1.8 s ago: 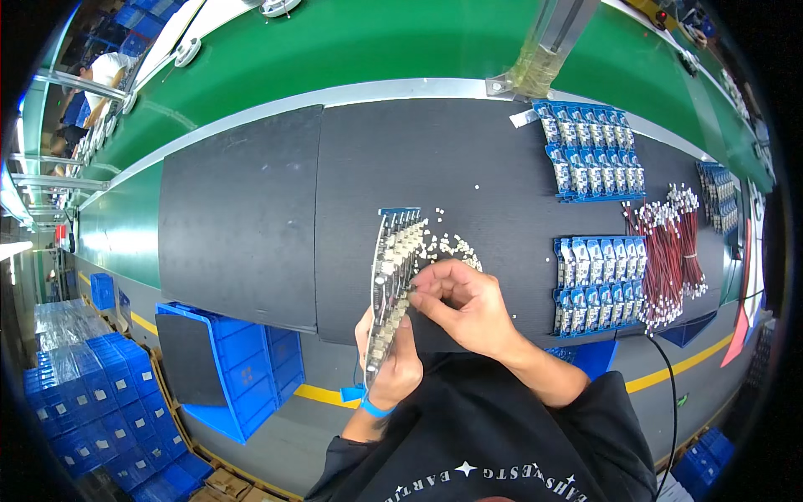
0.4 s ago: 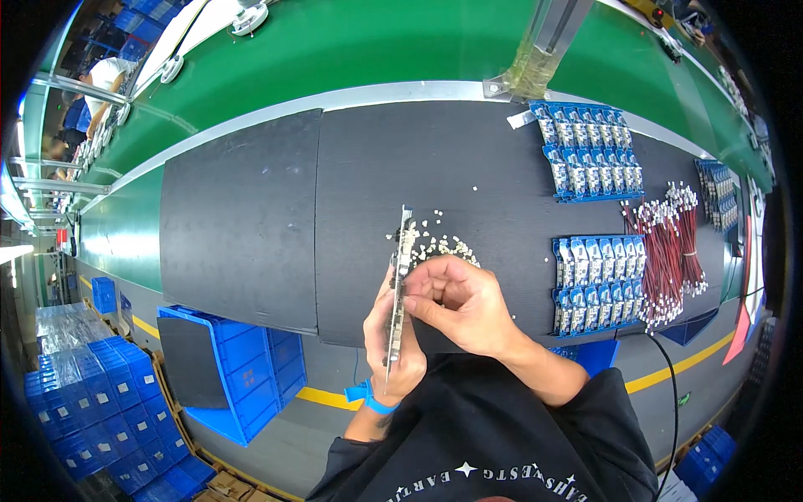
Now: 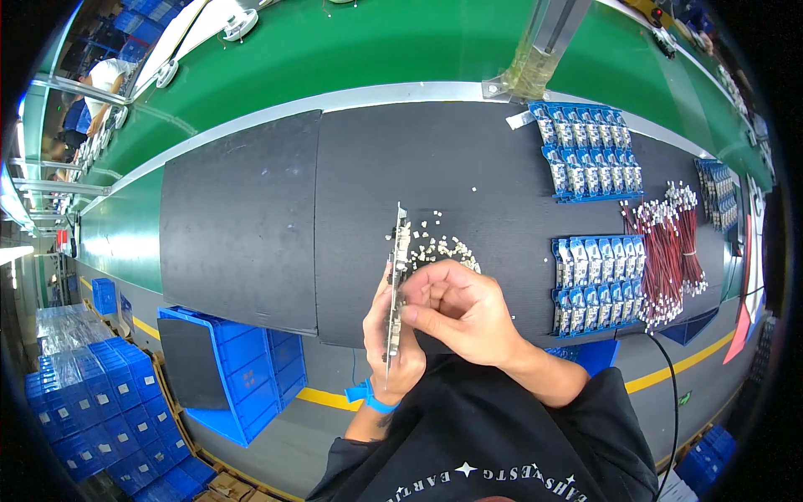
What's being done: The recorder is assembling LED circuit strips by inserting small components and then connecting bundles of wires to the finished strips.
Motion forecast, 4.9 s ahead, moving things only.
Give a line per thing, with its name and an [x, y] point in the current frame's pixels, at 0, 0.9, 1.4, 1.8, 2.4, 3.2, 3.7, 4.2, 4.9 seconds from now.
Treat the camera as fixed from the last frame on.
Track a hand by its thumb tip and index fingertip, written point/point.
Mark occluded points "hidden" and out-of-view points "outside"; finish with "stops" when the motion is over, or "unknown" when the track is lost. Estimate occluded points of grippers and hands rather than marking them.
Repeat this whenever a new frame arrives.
blue LED circuit board panel: [397, 291] [380, 287] [350, 262] [595, 289] stops
blue LED circuit board panel: [588, 151] [588, 151] [588, 151] [588, 151] [588, 151] [588, 151] [596, 150] [505, 259] [418, 309]
left hand: [404, 316]/[391, 291] [392, 315]/[372, 289] [346, 330]/[335, 300] [557, 317]/[534, 240] [567, 348]/[558, 278] [569, 347]/[562, 282] [515, 318]/[512, 277] [406, 304]/[455, 251] [417, 322]/[399, 300]
right hand: [409, 317]/[405, 287] [405, 319]/[397, 288] [482, 280]/[499, 225] [653, 293]/[646, 281] [640, 302]/[640, 297] [653, 266]/[658, 257] [629, 168]/[651, 168] [557, 207]/[546, 173] [456, 275]/[460, 277]

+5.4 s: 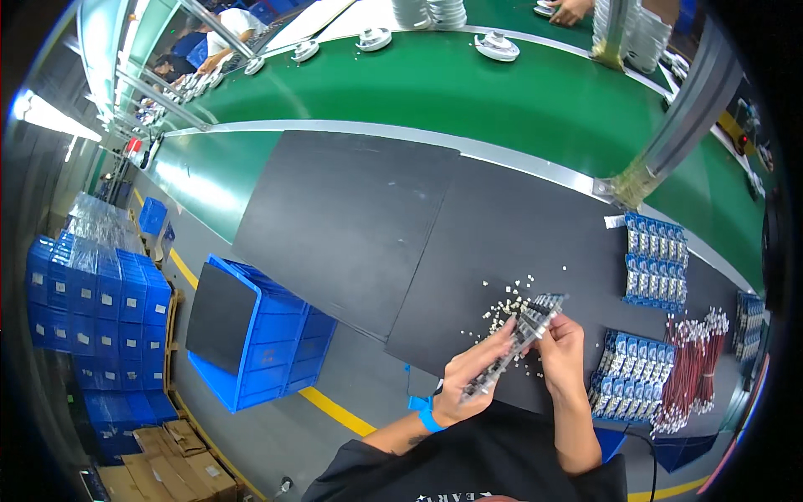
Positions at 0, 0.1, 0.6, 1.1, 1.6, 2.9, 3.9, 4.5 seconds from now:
blue LED circuit board panel: [514, 345] [529, 353] [491, 337] [482, 333] [484, 331] [457, 292] [474, 312] [481, 316]
left hand: [503, 365]/[509, 340] [509, 363]/[516, 345] [488, 350]/[486, 338] [474, 346]/[471, 333] [477, 342]/[474, 328] [471, 340]/[445, 291] [474, 353]/[479, 334] [477, 352]/[483, 332]
right hand: [530, 321]/[526, 320] [534, 321]/[529, 321] [522, 314]/[520, 314] [518, 316]/[513, 314] [530, 315]/[521, 309] [510, 332]/[511, 330] [492, 337]/[490, 341] [493, 340]/[489, 339]

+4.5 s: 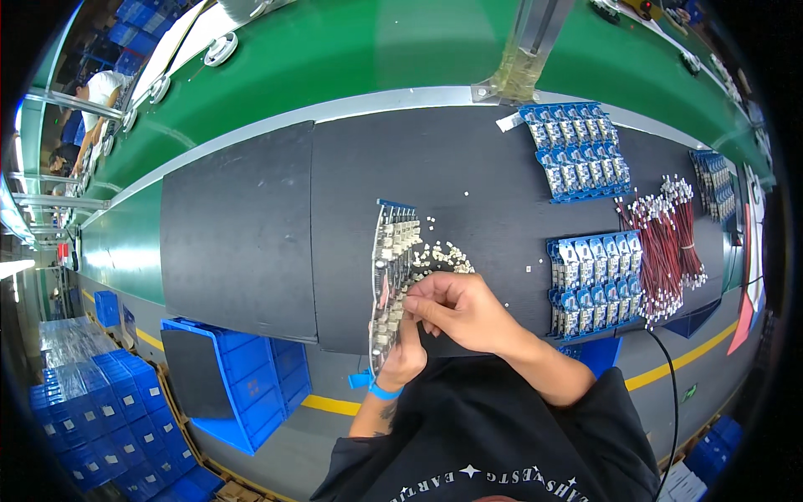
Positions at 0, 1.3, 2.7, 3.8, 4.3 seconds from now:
blue LED circuit board panel: [393, 282] [394, 268] [369, 308] [380, 318] [393, 319]
left hand: [409, 317]/[405, 295] [400, 301]/[391, 269] [377, 341]/[356, 312] [390, 341]/[368, 324] [400, 335]/[382, 319]
right hand: [408, 306]/[407, 305] [417, 307]/[414, 312] [436, 258]/[446, 234] [423, 270]/[429, 239] [419, 274]/[422, 239]

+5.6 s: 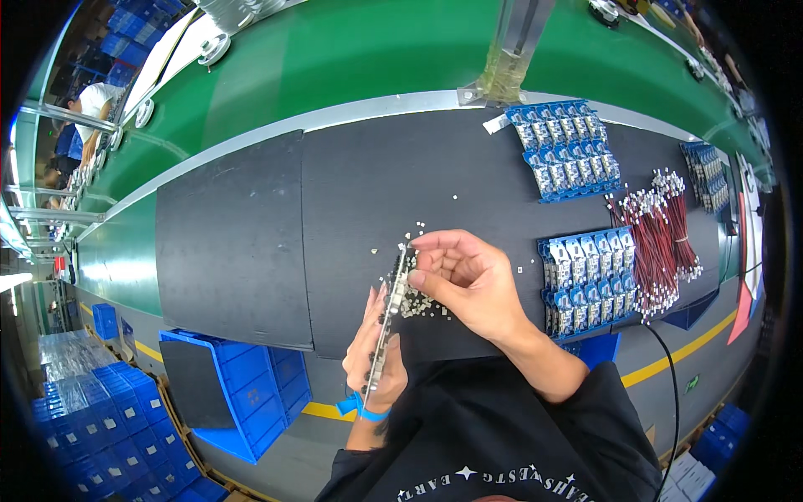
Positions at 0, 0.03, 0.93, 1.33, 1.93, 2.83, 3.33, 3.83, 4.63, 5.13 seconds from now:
blue LED circuit board panel: [391, 316] [393, 316] [400, 311] [393, 305] [343, 304] [369, 307] [376, 308] [382, 306] [385, 301] [388, 298]
left hand: [393, 335]/[383, 322] [393, 335]/[382, 322] [398, 325]/[387, 305] [387, 325]/[372, 304] [386, 340]/[339, 302] [389, 340]/[363, 308] [398, 339]/[387, 317] [397, 329]/[386, 304] [395, 322]/[385, 296] [397, 320]/[386, 288]
right hand: [414, 279]/[412, 243] [414, 279]/[413, 243] [424, 282]/[419, 240] [428, 274]/[424, 234] [409, 312]/[411, 286] [407, 314]/[408, 285] [401, 314]/[403, 286] [403, 316]/[401, 287] [400, 319]/[394, 286] [403, 314]/[400, 285]

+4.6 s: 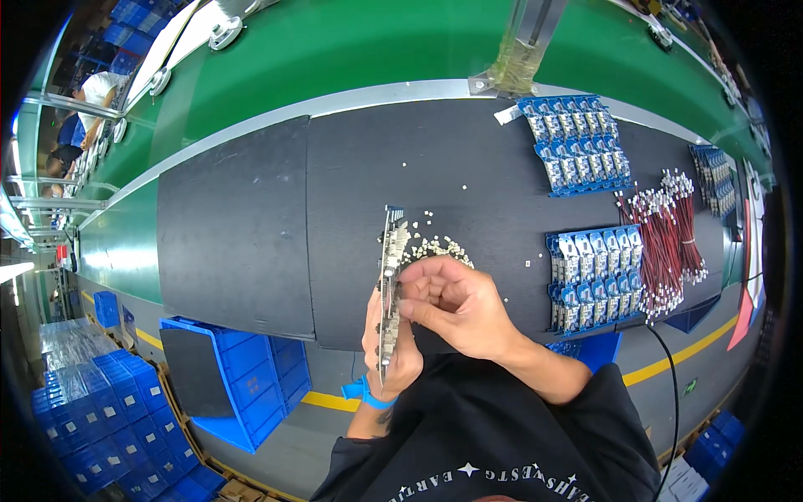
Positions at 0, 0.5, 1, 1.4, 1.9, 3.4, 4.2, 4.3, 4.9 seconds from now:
blue LED circuit board panel: [390, 291] [393, 288] [396, 285] [398, 283] [400, 283] [615, 285] [628, 275] [622, 280] [607, 279]
left hand: [400, 313]/[390, 286] [402, 311]/[392, 279] [404, 311]/[392, 280] [404, 309]/[392, 279] [399, 308]/[389, 275] [553, 349]/[547, 284] [578, 361]/[572, 296] [578, 359]/[571, 293] [573, 347]/[570, 298]
right hand: [405, 311]/[401, 277] [409, 306]/[407, 275] [407, 308]/[404, 275] [412, 313]/[406, 282] [414, 311]/[407, 273] [665, 278]/[666, 259] [643, 314]/[641, 302] [631, 318]/[629, 306] [612, 320]/[607, 336]

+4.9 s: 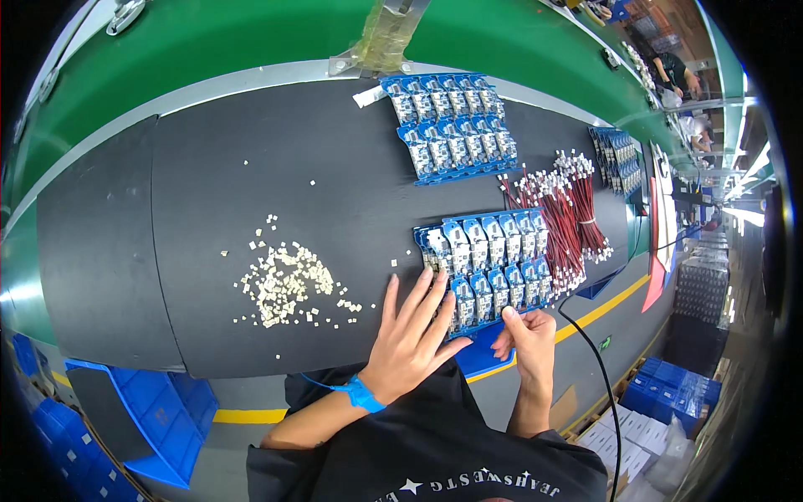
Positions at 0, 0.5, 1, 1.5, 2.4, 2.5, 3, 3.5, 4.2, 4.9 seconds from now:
blue LED circuit board panel: [494, 269] [490, 270] [489, 269] [491, 268] [482, 265] [482, 265] [482, 265] [482, 265] [489, 267] [544, 300]
stack of blue circuit board panels: [487, 276] [487, 276] [487, 276] [487, 276] [487, 276] [487, 276] [487, 276] [487, 276] [486, 270] [530, 304]
left hand: [464, 345]/[451, 295] [463, 342]/[447, 295] [464, 339]/[448, 297] [465, 341]/[453, 301] [475, 339]/[443, 285] [474, 339]/[443, 286] [468, 336]/[448, 295] [463, 334]/[444, 295] [456, 383]/[433, 320] [491, 381]/[489, 345]
right hand: [506, 309]/[503, 326] [522, 312]/[518, 315] [514, 306]/[513, 330] [533, 275]/[548, 256] [553, 183]/[558, 166] [556, 189]/[563, 172] [558, 205]/[562, 189] [547, 209]/[555, 191] [541, 248]/[537, 249] [573, 284]/[545, 272]

